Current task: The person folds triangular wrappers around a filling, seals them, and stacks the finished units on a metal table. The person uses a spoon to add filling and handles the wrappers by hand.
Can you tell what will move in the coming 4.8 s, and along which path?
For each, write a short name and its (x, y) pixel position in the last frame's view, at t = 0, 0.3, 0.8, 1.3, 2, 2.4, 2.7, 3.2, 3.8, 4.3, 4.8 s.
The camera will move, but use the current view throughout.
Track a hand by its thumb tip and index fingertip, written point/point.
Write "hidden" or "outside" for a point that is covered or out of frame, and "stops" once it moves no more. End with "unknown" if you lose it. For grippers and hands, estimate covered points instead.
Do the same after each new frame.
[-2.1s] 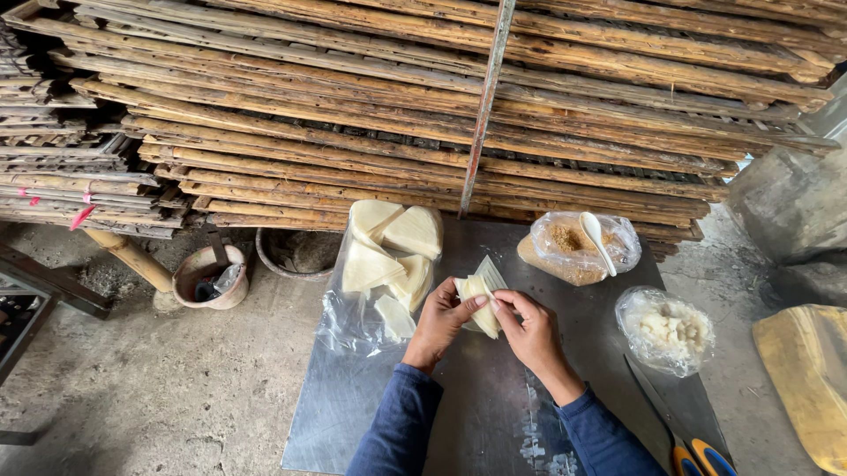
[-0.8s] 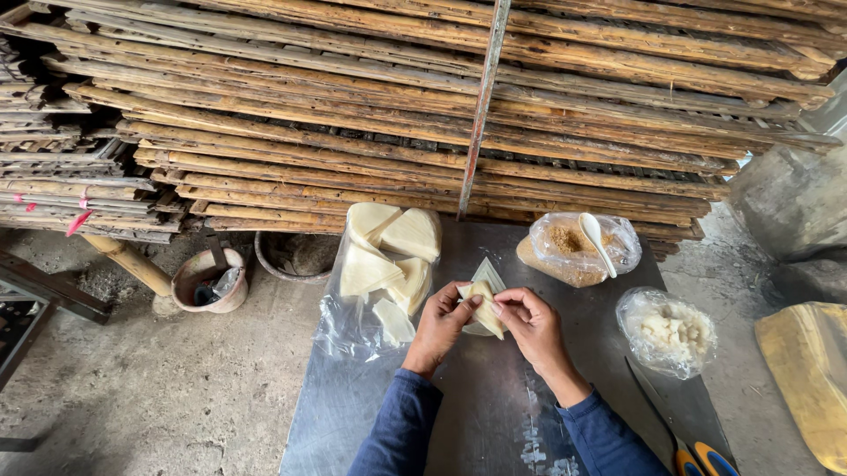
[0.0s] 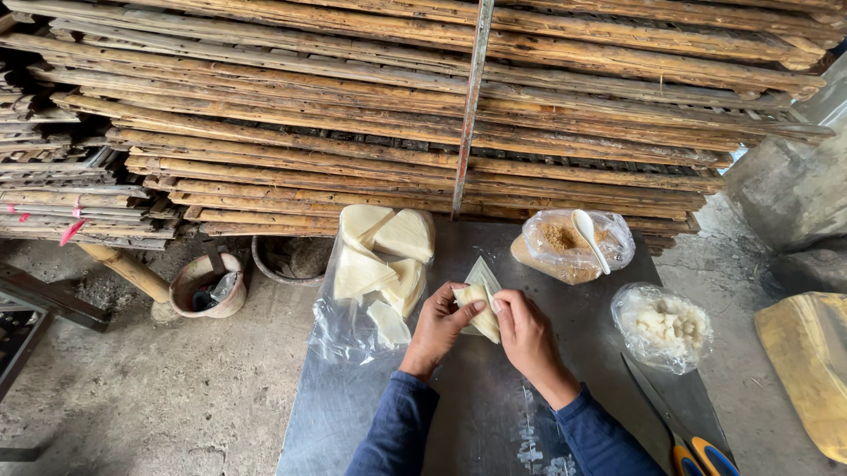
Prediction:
small bundle of triangular wrappers: (479, 312) (477, 311) (456, 296) (419, 287) (421, 287) (422, 286) (423, 288) (429, 288) (470, 301) (461, 307) (420, 287)
thin triangular wrapper: hidden (492, 290) (511, 286) (531, 285) (476, 301) (474, 298) (474, 298) (476, 300) (474, 317) (474, 317) hidden
thin triangular wrapper: hidden hidden hidden hidden hidden hidden hidden hidden hidden (500, 299) (473, 312)
left hand: (482, 303)/(478, 293) (479, 302)/(475, 294) (444, 288)/(438, 276) (414, 278)/(409, 268) (416, 278)/(411, 269) (416, 278)/(412, 269) (417, 278)/(413, 270) (422, 279)/(419, 269) (469, 298)/(471, 292) (459, 295)/(460, 290) (413, 276)/(413, 264)
right hand: (497, 303)/(499, 296) (493, 308)/(493, 297) (533, 283)/(531, 278) (540, 280)/(539, 277) (485, 324)/(474, 313) (475, 335)/(464, 326) (476, 338)/(465, 328) (469, 340)/(468, 328) (475, 318)/(482, 287) (513, 294)/(510, 289) (486, 313)/(479, 303)

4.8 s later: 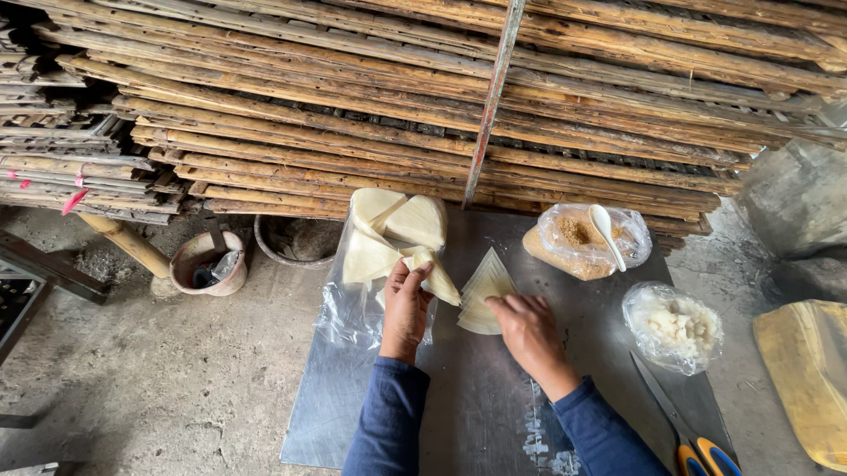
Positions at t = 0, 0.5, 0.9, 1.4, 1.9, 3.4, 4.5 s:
small bundle of triangular wrappers: (433, 276) (435, 275) (437, 276) (475, 286) (485, 290) (439, 279) (440, 278)
thin triangular wrapper: hidden hidden hidden hidden hidden (517, 277) (485, 316)
left hand: (426, 265)/(426, 253) (428, 264)/(428, 253) (430, 265)/(430, 256) (466, 278)/(473, 270) (488, 293)/(491, 287) (432, 268)/(431, 258) (433, 267)/(431, 258)
right hand: (498, 306)/(491, 295) (489, 333)/(477, 321) (490, 338)/(477, 324) (502, 303)/(508, 284) (494, 305)/(502, 284) (529, 291)/(524, 280) (484, 349)/(472, 341)

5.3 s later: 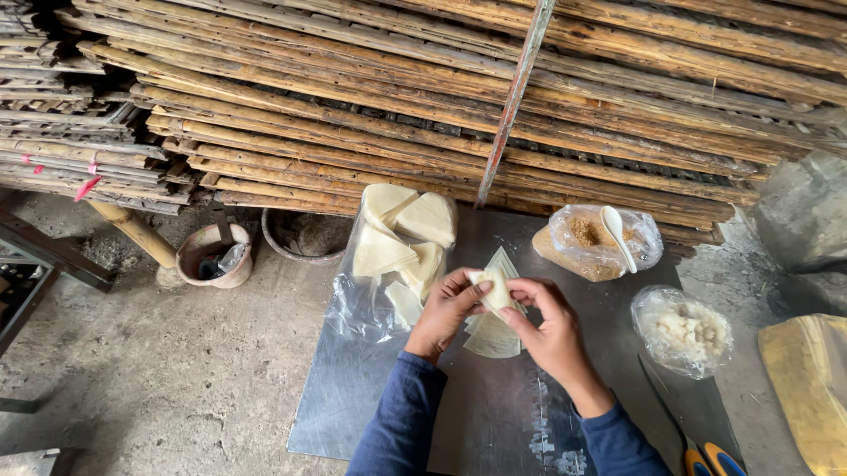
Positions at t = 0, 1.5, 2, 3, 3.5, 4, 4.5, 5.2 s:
small bundle of triangular wrappers: (494, 291) (455, 283) (456, 283) (482, 289) (484, 298) (481, 301) (454, 277) (439, 272)
thin triangular wrapper: hidden hidden hidden hidden hidden (512, 292) (539, 293) (521, 294)
left hand: (486, 283)/(490, 278) (445, 270)/(449, 260) (446, 270)/(450, 262) (479, 288)/(481, 284) (482, 288)/(480, 288) (471, 290)/(470, 282) (434, 269)/(439, 255) (418, 263)/(424, 249)
right hand: (505, 310)/(511, 286) (503, 336)/(500, 320) (494, 359)/(489, 343) (492, 305)/(501, 285) (501, 300)/(497, 292) (535, 291)/(528, 291) (567, 289)/(564, 283) (535, 311)/(532, 300)

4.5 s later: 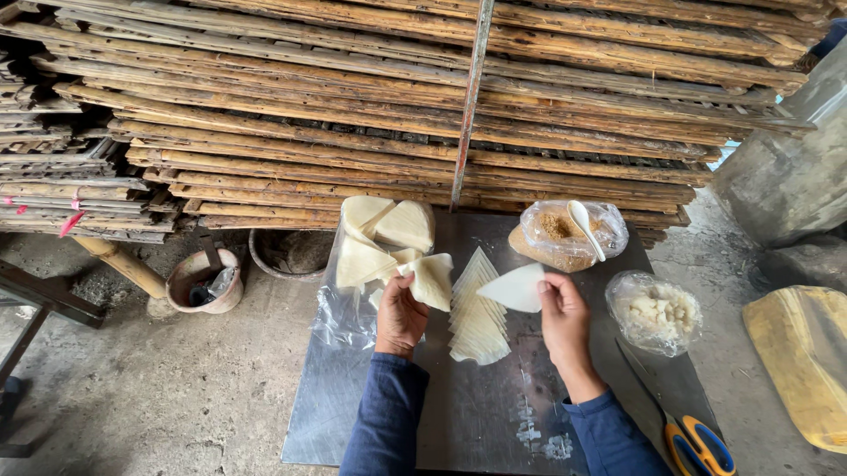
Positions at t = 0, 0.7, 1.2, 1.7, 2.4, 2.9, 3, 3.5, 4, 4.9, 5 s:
small bundle of triangular wrappers: (430, 280) (416, 277) (417, 277) (419, 277) (466, 299) (458, 306) (447, 306) (421, 356) stops
thin triangular wrapper: (516, 288) (498, 290) (474, 333) (472, 336) (477, 348) (477, 348) (477, 348) hidden hidden hidden hidden
thin triangular wrapper: hidden hidden hidden hidden hidden (510, 312) (521, 309) (466, 345) (473, 337) stops
left hand: (410, 274)/(415, 260) (395, 270)/(400, 257) (396, 270)/(400, 258) (400, 271)/(404, 257) (464, 294)/(463, 288) (451, 286)/(454, 284) (435, 288)/(440, 284) (397, 341)/(401, 336) stops
right hand: (540, 282)/(537, 276) (510, 305)/(506, 295) (475, 357)/(470, 342) (471, 366)/(467, 349) (478, 297)/(478, 287) (527, 301)/(525, 295) (537, 297)/(537, 293) (478, 338)/(472, 325) (474, 368)/(466, 351) (469, 373)/(465, 359) (468, 372)/(465, 360)

